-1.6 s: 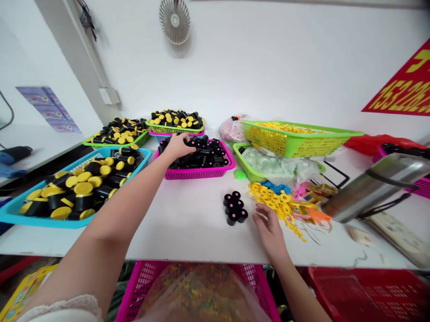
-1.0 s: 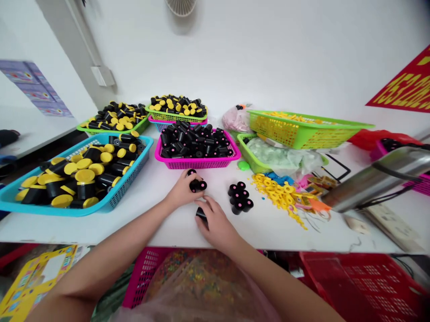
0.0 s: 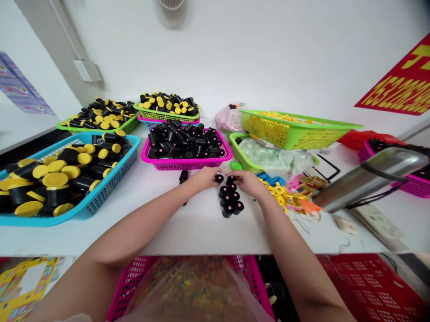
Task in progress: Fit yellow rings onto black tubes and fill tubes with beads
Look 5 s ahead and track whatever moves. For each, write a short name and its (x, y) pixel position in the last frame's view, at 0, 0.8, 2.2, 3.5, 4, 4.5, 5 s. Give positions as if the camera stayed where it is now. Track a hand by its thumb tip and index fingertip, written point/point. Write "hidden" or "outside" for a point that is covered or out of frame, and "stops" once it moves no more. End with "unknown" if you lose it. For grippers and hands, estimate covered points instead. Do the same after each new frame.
black tube with pink dot: (183, 177) (195, 171) (231, 169) (229, 175) stops
black tube with pink dot: hidden hidden (213, 174) (221, 177) stops
black tube with pink dot: hidden (180, 202) (180, 202) (180, 202) (180, 202) (177, 206) (209, 179)
black tube with pink dot: hidden (186, 189) (186, 189) (186, 189) (186, 189) (179, 192) (195, 178)
left hand: (218, 184)/(222, 171) (190, 175)/(189, 171) (208, 176)/(214, 171) (223, 172)/(220, 167) (192, 200)/(191, 176) (178, 196)/(181, 192) (195, 184)/(198, 169)
right hand: (237, 181)/(226, 175) (210, 171)/(203, 171) (233, 172)/(227, 163) (233, 167)/(226, 174) (247, 158)/(241, 160) (185, 214)/(176, 206) (210, 178)/(208, 176)

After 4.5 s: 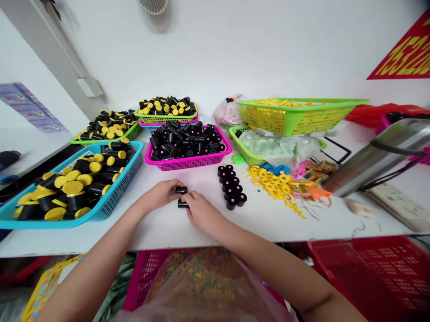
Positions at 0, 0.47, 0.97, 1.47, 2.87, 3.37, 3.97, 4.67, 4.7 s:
black tube with pink dot: (183, 203) (211, 175) (211, 170) stops
black tube with pink dot: (181, 190) (197, 175) (203, 172) stops
black tube with pink dot: hidden hidden hidden hidden hidden hidden (150, 146) (171, 188) (171, 188)
left hand: (181, 194)/(185, 189) (198, 181)/(200, 167) (190, 155)/(184, 146) (186, 161)/(182, 148) (181, 160)/(177, 153) (177, 156)/(172, 147) (167, 141)/(159, 133) (175, 200)/(178, 180) (174, 200)/(177, 179)
right hand: (190, 210)/(181, 203) (211, 174)/(210, 172) (229, 151)/(227, 149) (234, 157)/(231, 155) (225, 165)/(222, 165) (226, 164)/(223, 165) (225, 166)/(223, 166) (190, 205)/(184, 198) (190, 205)/(184, 201)

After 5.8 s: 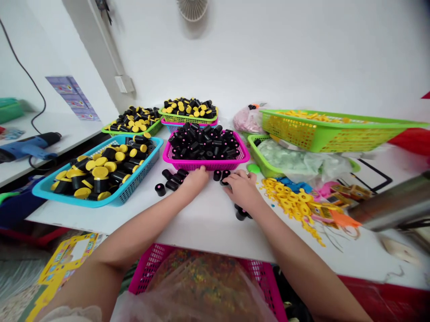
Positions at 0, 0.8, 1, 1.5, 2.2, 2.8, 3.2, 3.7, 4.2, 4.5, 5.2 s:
black tube with pink dot: hidden (188, 180) (188, 180) (193, 183) (201, 188) (216, 193) (218, 191) (221, 195) (221, 195) (221, 195) hidden
black tube with pink dot: hidden hidden hidden hidden (222, 188) (231, 195) (231, 191) (235, 185) hidden hidden hidden
black tube with pink dot: hidden hidden hidden hidden hidden (182, 189) (182, 189) (183, 187) (214, 201) (235, 188) (234, 204)
black tube with pink dot: (171, 185) (171, 185) (171, 185) (171, 185) (171, 185) (171, 185) (171, 185) (186, 194) (202, 203) (211, 208) (219, 206)
left hand: (203, 176)/(206, 177) (210, 184)/(214, 175) (212, 174)/(214, 171) (196, 180)/(200, 171) (200, 195)/(203, 185) (215, 200)/(220, 189) (218, 198)/(219, 187) (185, 192)/(177, 185) (213, 205)/(211, 197) (214, 212)/(220, 197) (217, 214)/(223, 198)
right hand: (225, 187)/(224, 186) (231, 172)/(229, 174) (230, 170)/(227, 174) (235, 165)/(233, 173) (218, 188)/(216, 185) (227, 200)/(225, 194) (226, 195)/(223, 186) (229, 180)/(226, 181) (216, 203)/(207, 194) (233, 195)/(231, 184) (236, 210)/(228, 203)

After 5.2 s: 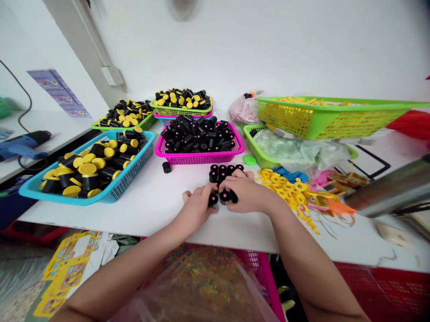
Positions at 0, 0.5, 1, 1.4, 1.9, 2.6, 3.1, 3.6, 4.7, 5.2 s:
black tube with pink dot: hidden hidden (202, 216) (216, 222) (227, 205) (216, 208) stops
black tube with pink dot: (167, 167) (167, 167) (167, 167) (167, 168) (183, 193) hidden hidden hidden hidden hidden
left hand: (212, 206)/(217, 190) (211, 202)/(218, 186) (173, 227)/(185, 206) (173, 171)/(168, 164) (185, 200)/(188, 189) (194, 173)/(198, 173) (195, 178)/(206, 173) (199, 181)/(206, 182) (177, 148)/(163, 156) (176, 152)/(175, 151)
right hand: (229, 202)/(222, 195) (228, 200)/(221, 195) (202, 225)/(195, 209) (217, 227)/(211, 214) (230, 212)/(231, 195) (231, 202)/(235, 193) (173, 110)/(181, 102) (176, 119)/(183, 105) (194, 117)/(197, 120) (210, 115)/(210, 116)

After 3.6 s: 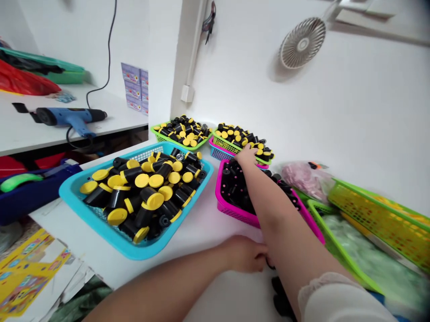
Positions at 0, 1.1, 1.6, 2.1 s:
pink basket of black tubes: (241, 192) (250, 195) (254, 197) (254, 194)
left hand: (262, 264)/(270, 269) (255, 210)/(221, 200) (242, 207)/(242, 204) (253, 205)/(246, 198)
right hand: (236, 157)/(248, 147) (262, 167)/(258, 168) (301, 184)/(291, 180) (317, 220)/(324, 230)

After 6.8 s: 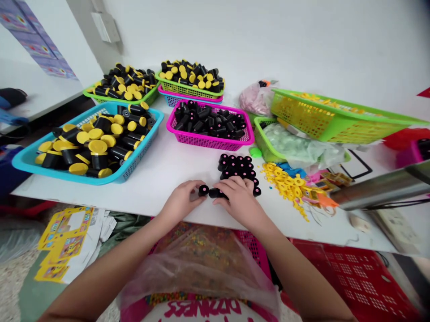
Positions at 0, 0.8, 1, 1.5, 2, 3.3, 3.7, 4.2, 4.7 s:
black tube with pink dot: hidden hidden hidden hidden hidden (180, 168) (176, 168) (203, 178) (207, 180)
black tube with pink dot: hidden hidden hidden hidden (205, 99) (199, 167) (212, 168) (215, 179) (216, 180)
left hand: (204, 198)/(205, 186) (220, 129)/(217, 108) (218, 139)/(218, 117) (218, 136)/(214, 119) (210, 105)/(208, 100) (188, 156)/(187, 139) (174, 176)/(183, 170) (207, 178)/(207, 180) (196, 151)/(198, 151)
right hand: (215, 199)/(216, 189) (276, 148)/(271, 147) (266, 158)/(261, 157) (260, 162)/(254, 162) (260, 160)/(256, 160) (195, 173)/(190, 163) (215, 171)/(206, 167) (211, 167)/(212, 172) (210, 156)/(203, 160)

